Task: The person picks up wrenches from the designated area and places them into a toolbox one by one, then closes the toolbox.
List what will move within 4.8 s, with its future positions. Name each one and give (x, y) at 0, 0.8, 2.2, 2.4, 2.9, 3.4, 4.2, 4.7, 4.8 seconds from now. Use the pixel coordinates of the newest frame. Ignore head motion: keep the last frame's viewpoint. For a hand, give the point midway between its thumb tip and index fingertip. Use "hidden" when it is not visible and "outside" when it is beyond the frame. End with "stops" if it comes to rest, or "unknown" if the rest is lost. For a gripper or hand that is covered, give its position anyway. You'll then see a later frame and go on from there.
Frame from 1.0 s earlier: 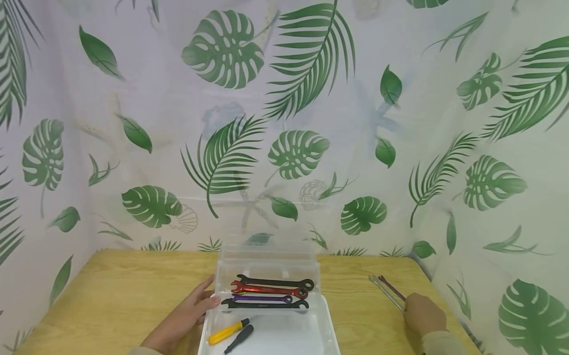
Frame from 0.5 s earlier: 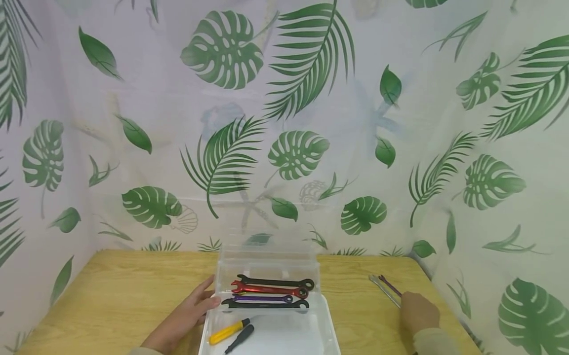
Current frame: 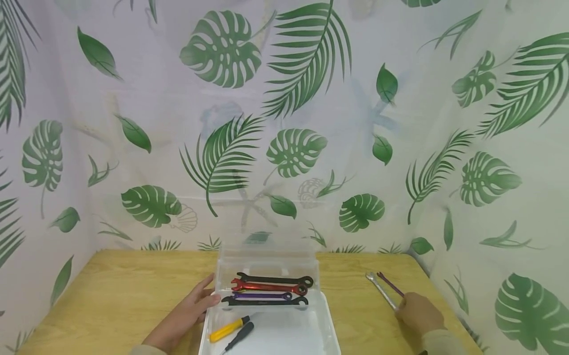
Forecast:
silver wrench: (383, 292) (377, 285) (364, 291) (366, 291) (359, 282) (346, 261) (326, 271) (309, 283) (304, 286)
right hand: (398, 299) (388, 284) (376, 297) (377, 296) (369, 283) (362, 266) (345, 274) (333, 281) (329, 284)

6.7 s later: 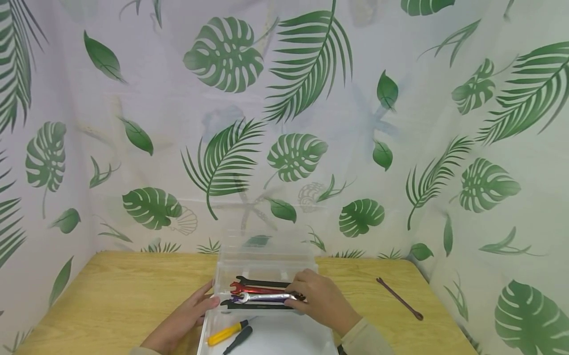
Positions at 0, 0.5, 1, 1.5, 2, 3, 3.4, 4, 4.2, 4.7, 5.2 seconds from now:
purple wrench: (399, 299) (399, 299) (399, 299) (399, 299) (399, 299) (396, 294) (394, 293) (390, 291) (389, 290) (383, 283) (371, 290)
right hand: (295, 290) (300, 286) (321, 276) (361, 272) (401, 283) (413, 305) (414, 305) (414, 304) (411, 304) (400, 291) (388, 297)

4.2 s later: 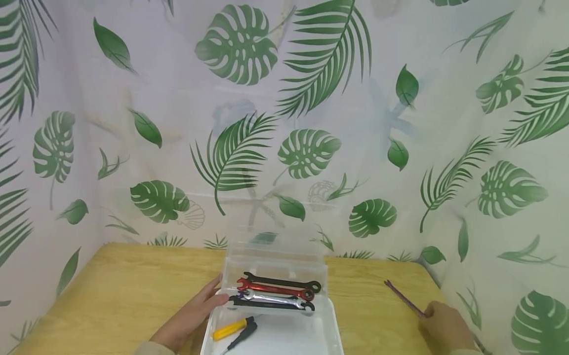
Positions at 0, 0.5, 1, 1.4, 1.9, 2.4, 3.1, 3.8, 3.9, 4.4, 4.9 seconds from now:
purple wrench: (406, 300) (400, 292) (384, 297) (377, 299) (370, 281) (361, 274) (330, 285) (314, 289) (311, 288) (298, 286) (288, 284)
right hand: (421, 308) (410, 295) (397, 301) (390, 302) (385, 288) (378, 281) (354, 287) (339, 288) (338, 288) (326, 283) (317, 278)

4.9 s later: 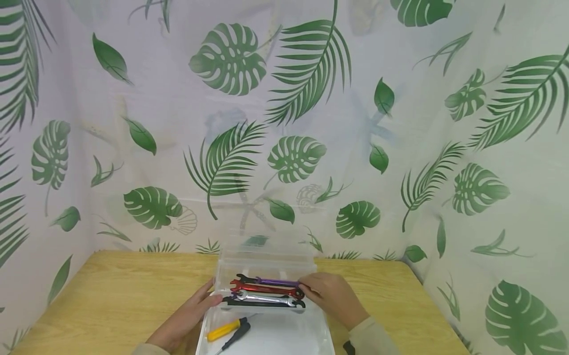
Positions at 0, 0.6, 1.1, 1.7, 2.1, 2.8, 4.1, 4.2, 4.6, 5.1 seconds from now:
purple wrench: (279, 283) (266, 281) (266, 280) (272, 283) stops
right hand: (307, 277) (296, 276) (295, 276) (300, 271) (323, 274) (334, 277) (331, 273) (330, 272) (324, 272) (319, 273)

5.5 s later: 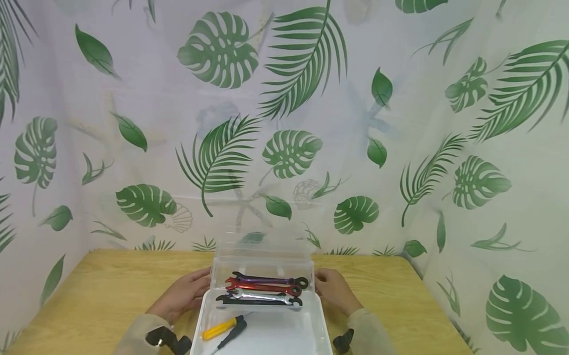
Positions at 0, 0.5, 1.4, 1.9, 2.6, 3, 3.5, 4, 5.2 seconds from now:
white toolbox with clear lid: (262, 305) (262, 304) (264, 308) (264, 310) (262, 307) (265, 297) (268, 278) (269, 272) (270, 271)
left hand: (229, 265) (230, 263) (224, 247) (218, 268) (229, 286) (232, 280) (238, 265) (239, 262) (260, 268)
right hand: (317, 271) (318, 268) (327, 256) unknown

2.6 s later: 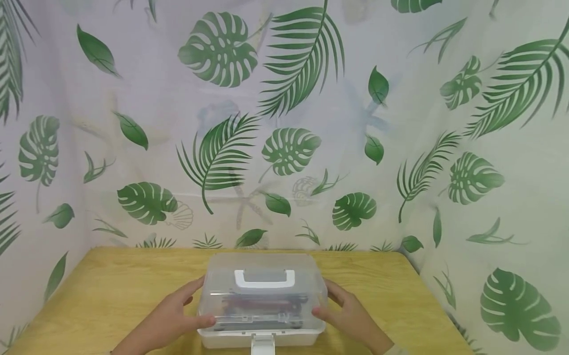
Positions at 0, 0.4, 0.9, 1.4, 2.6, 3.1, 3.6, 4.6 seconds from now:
white toolbox with clear lid: (262, 302) (265, 292) (268, 273) (269, 268) stops
left hand: (230, 282) (233, 276) (239, 262) (240, 258) (260, 264) stops
right hand: (320, 281) (320, 278) (320, 265) (319, 260) (279, 301) (284, 283) (280, 278) (276, 279)

